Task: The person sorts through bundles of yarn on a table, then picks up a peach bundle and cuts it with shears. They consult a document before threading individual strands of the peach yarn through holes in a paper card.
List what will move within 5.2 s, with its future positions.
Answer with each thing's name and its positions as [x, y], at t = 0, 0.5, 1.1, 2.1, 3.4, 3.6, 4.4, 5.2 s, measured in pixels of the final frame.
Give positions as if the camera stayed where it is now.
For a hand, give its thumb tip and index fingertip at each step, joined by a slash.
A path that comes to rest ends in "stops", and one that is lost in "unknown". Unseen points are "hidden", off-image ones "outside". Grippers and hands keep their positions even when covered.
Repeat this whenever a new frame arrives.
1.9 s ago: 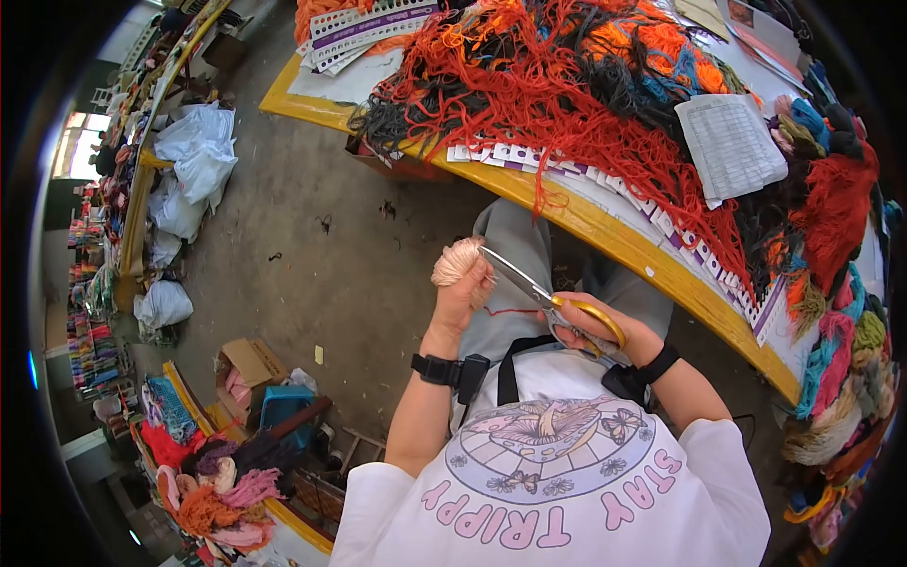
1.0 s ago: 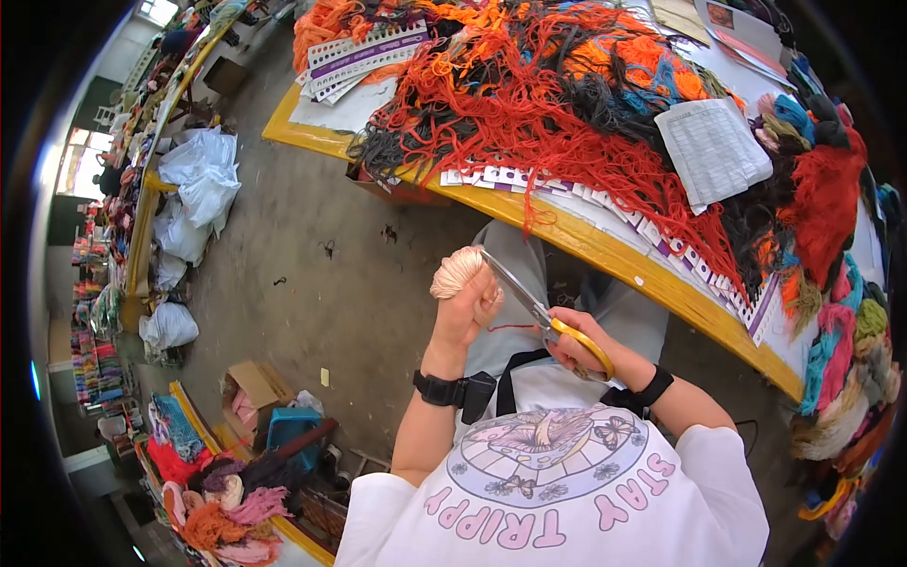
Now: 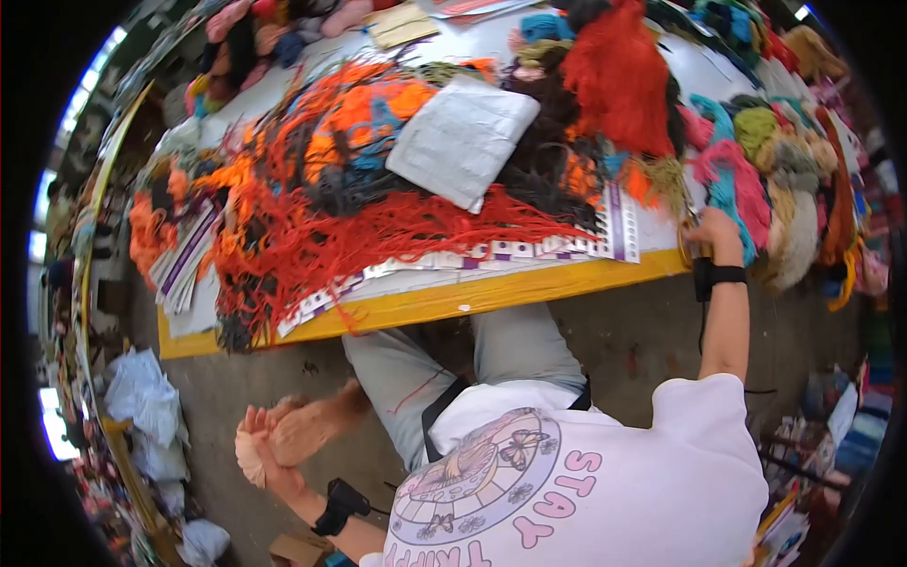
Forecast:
peach yarn bundle: [291, 437] [288, 432] [272, 440] [296, 435] [314, 360] [313, 361] [319, 357] [324, 353]
printed paper sheet: [462, 140] [462, 140] [462, 140] [462, 140] [462, 140] [480, 119] [498, 116] [470, 188]
left hand: [251, 437]/[242, 418] [265, 437]/[270, 425] [262, 434]/[268, 426] [284, 430]/[294, 421] [295, 347]/[305, 341] [294, 349]/[304, 343] [302, 342]/[311, 339] [310, 339]/[318, 335]
right hand: [688, 231]/[705, 219] [299, 347]/[285, 350] [328, 312]/[316, 310] [371, 294]/[366, 280] [475, 160]/[471, 163] [517, 160]/[523, 142] [543, 117]/[541, 107] [510, 157]/[508, 136]

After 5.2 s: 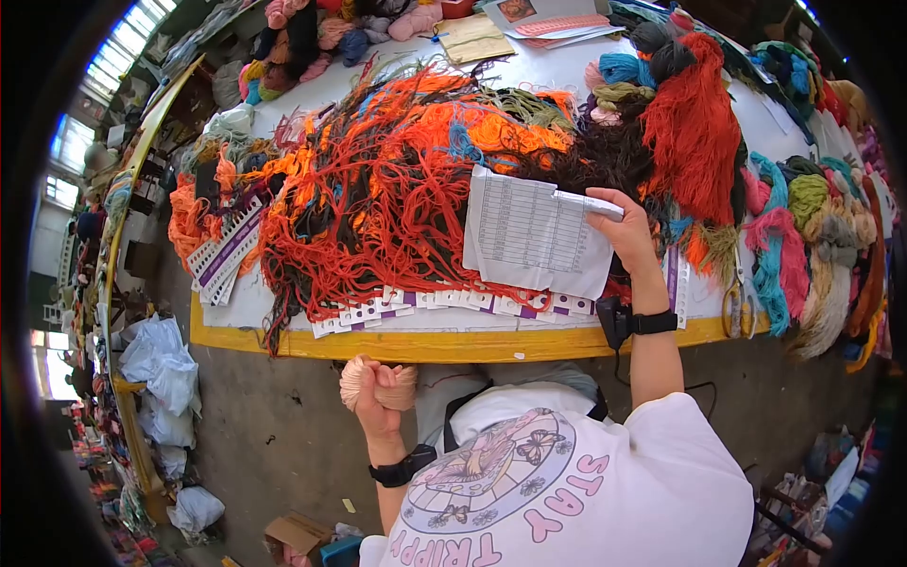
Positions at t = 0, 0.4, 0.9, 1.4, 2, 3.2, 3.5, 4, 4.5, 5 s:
peach yarn bundle: [377, 384] [376, 381] [366, 366] [355, 359] [359, 361] [364, 359] [363, 360] [362, 359] [333, 377] [329, 368]
printed paper sheet: [539, 234] [539, 233] [540, 231] [551, 171] [547, 173] [547, 182] stops
left hand: [364, 369]/[373, 365] [362, 363]/[373, 361] [347, 344]/[360, 342] [347, 326]/[359, 325] [350, 327]/[360, 325] [350, 327]/[360, 326] [352, 330]/[359, 325] [351, 330]/[359, 326] [312, 357]/[315, 351] [347, 344]/[333, 327]
right hand: [587, 216]/[587, 192] [592, 208]/[598, 184] [602, 211]/[611, 217] [605, 123]/[604, 122] [597, 185]/[605, 178] [503, 248]/[515, 192] stops

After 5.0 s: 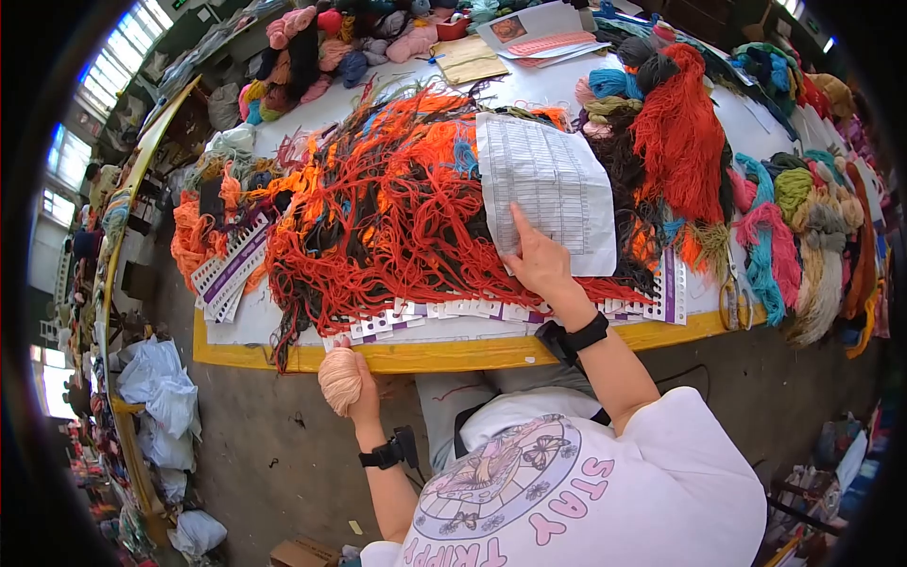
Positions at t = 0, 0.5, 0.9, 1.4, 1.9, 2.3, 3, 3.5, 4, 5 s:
peach yarn bundle: [342, 380] [359, 394] [362, 397] [362, 397] [363, 396] [349, 405] [263, 455] [340, 412] [356, 400] [361, 395]
white and purple thread card: [371, 327] [374, 339] [370, 343] [373, 344] [372, 347] [358, 352] [367, 345] [375, 365] hidden hidden
left hand: [360, 356]/[345, 340] [377, 367]/[361, 351] [380, 369]/[364, 354] [380, 369]/[363, 354] [378, 370]/[362, 357] [353, 383]/[345, 371] [213, 460]/[214, 433] [318, 403]/[349, 363] [353, 376]/[370, 345] [372, 361]/[383, 346]
right hand: [508, 259]/[518, 204] [406, 349]/[392, 333] [333, 299]/[324, 267] [349, 315]/[343, 299] [338, 348]/[323, 334] [352, 330]/[345, 315] [406, 346]/[400, 339] [369, 418]/[356, 397] [398, 353]/[395, 352] [400, 344]/[396, 351]

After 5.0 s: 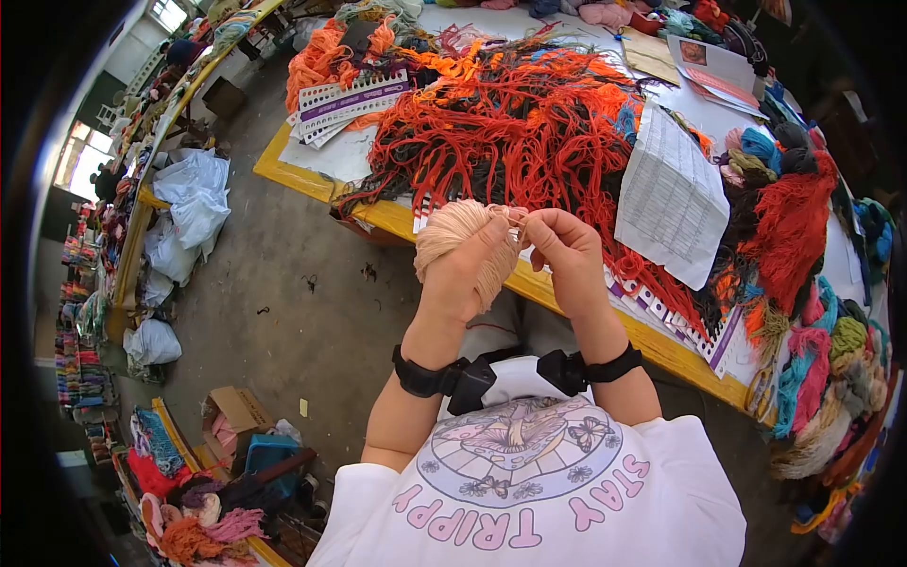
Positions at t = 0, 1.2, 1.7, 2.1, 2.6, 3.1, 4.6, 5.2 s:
left hand: [499, 217]/[515, 212] [490, 218]/[506, 217] [492, 220]/[508, 216] [493, 221]/[514, 220] [489, 218]/[516, 212] [491, 218]/[516, 211] [480, 208]/[516, 208] [499, 221]/[518, 213]
right hand: [531, 220]/[518, 227] [528, 235]/[522, 230] [527, 238]/[523, 232] [538, 226]/[530, 224] [523, 237]/[520, 228] [534, 231]/[525, 230] [537, 220]/[523, 224] [533, 228]/[527, 230]

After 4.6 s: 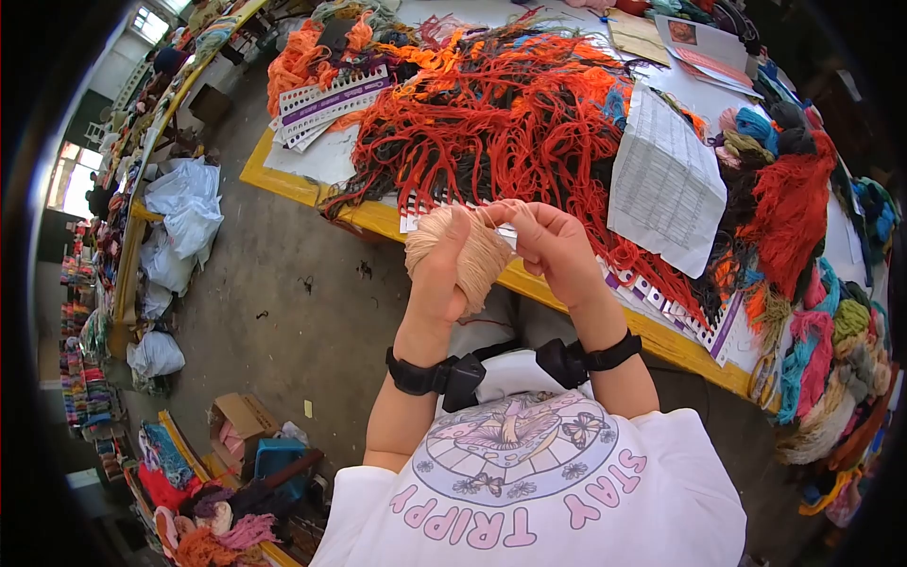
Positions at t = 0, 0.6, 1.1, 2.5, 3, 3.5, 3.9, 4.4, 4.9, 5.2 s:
peach yarn bundle: [455, 249] [457, 252] [457, 252] [395, 278] [351, 297] [342, 313] [266, 338] [368, 233] [376, 233] [360, 244]
peach yarn strands: hidden hidden hidden [482, 242] [461, 253] [622, 190] [527, 157] [511, 188] [527, 189] [518, 186]
white and purple thread card: hidden hidden hidden [452, 219] [452, 219] [452, 219] [452, 219] [424, 225] [431, 223] [413, 221]
left hand: [459, 208]/[498, 206] [481, 221]/[501, 210] [483, 223]/[497, 211] [338, 240]/[361, 208] [282, 283]/[298, 238] [243, 347]/[244, 342] [312, 271]/[328, 268] [393, 214]/[400, 213] [401, 217]/[400, 218] [383, 217]/[391, 220]
right hand: [520, 218]/[507, 222] [517, 225]/[512, 227] [510, 229]/[509, 238] [518, 228]/[509, 223] [532, 229]/[531, 217] [786, 146]/[792, 142] [450, 154]/[441, 173] [396, 212]/[401, 212] [407, 208]/[412, 214] [399, 214]/[413, 218]

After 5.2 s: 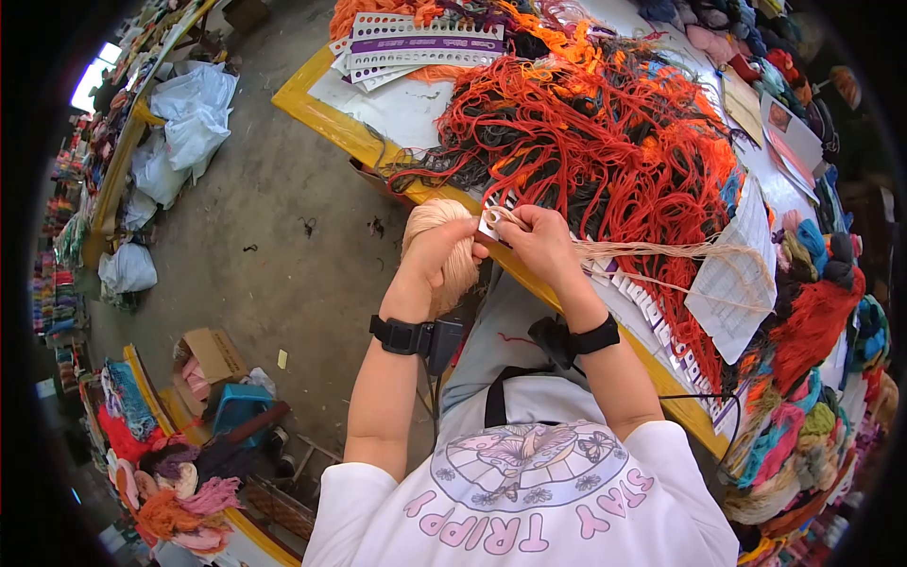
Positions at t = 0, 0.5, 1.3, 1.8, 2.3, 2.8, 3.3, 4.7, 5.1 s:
peach yarn bundle: [439, 244] [445, 228] [434, 242] [424, 222] [321, 202] [432, 217] [436, 209] [620, 332] [632, 340]
peach yarn strands: [645, 249] [645, 249] [641, 247] [474, 210] [394, 193] [474, 225] [480, 227] hidden hidden
white and purple thread card: [493, 223] [495, 220] [487, 224] [505, 232] [502, 230] [492, 226] [495, 220] [656, 332] [656, 332]
left hand: [479, 221]/[486, 227] [477, 225]/[478, 225] [463, 226]/[470, 225] [403, 168]/[410, 168] [290, 152]/[291, 141] [468, 220]/[467, 209] [476, 218]/[472, 208] [659, 298]/[674, 283] [672, 315]/[681, 291]
right hand: [501, 225]/[511, 231] [508, 219]/[504, 222] [491, 228]/[492, 216] [502, 206]/[500, 208] [502, 214]/[500, 213] [501, 234]/[502, 217] [501, 245]/[510, 232] [697, 292]/[678, 289] [703, 295]/[674, 295]

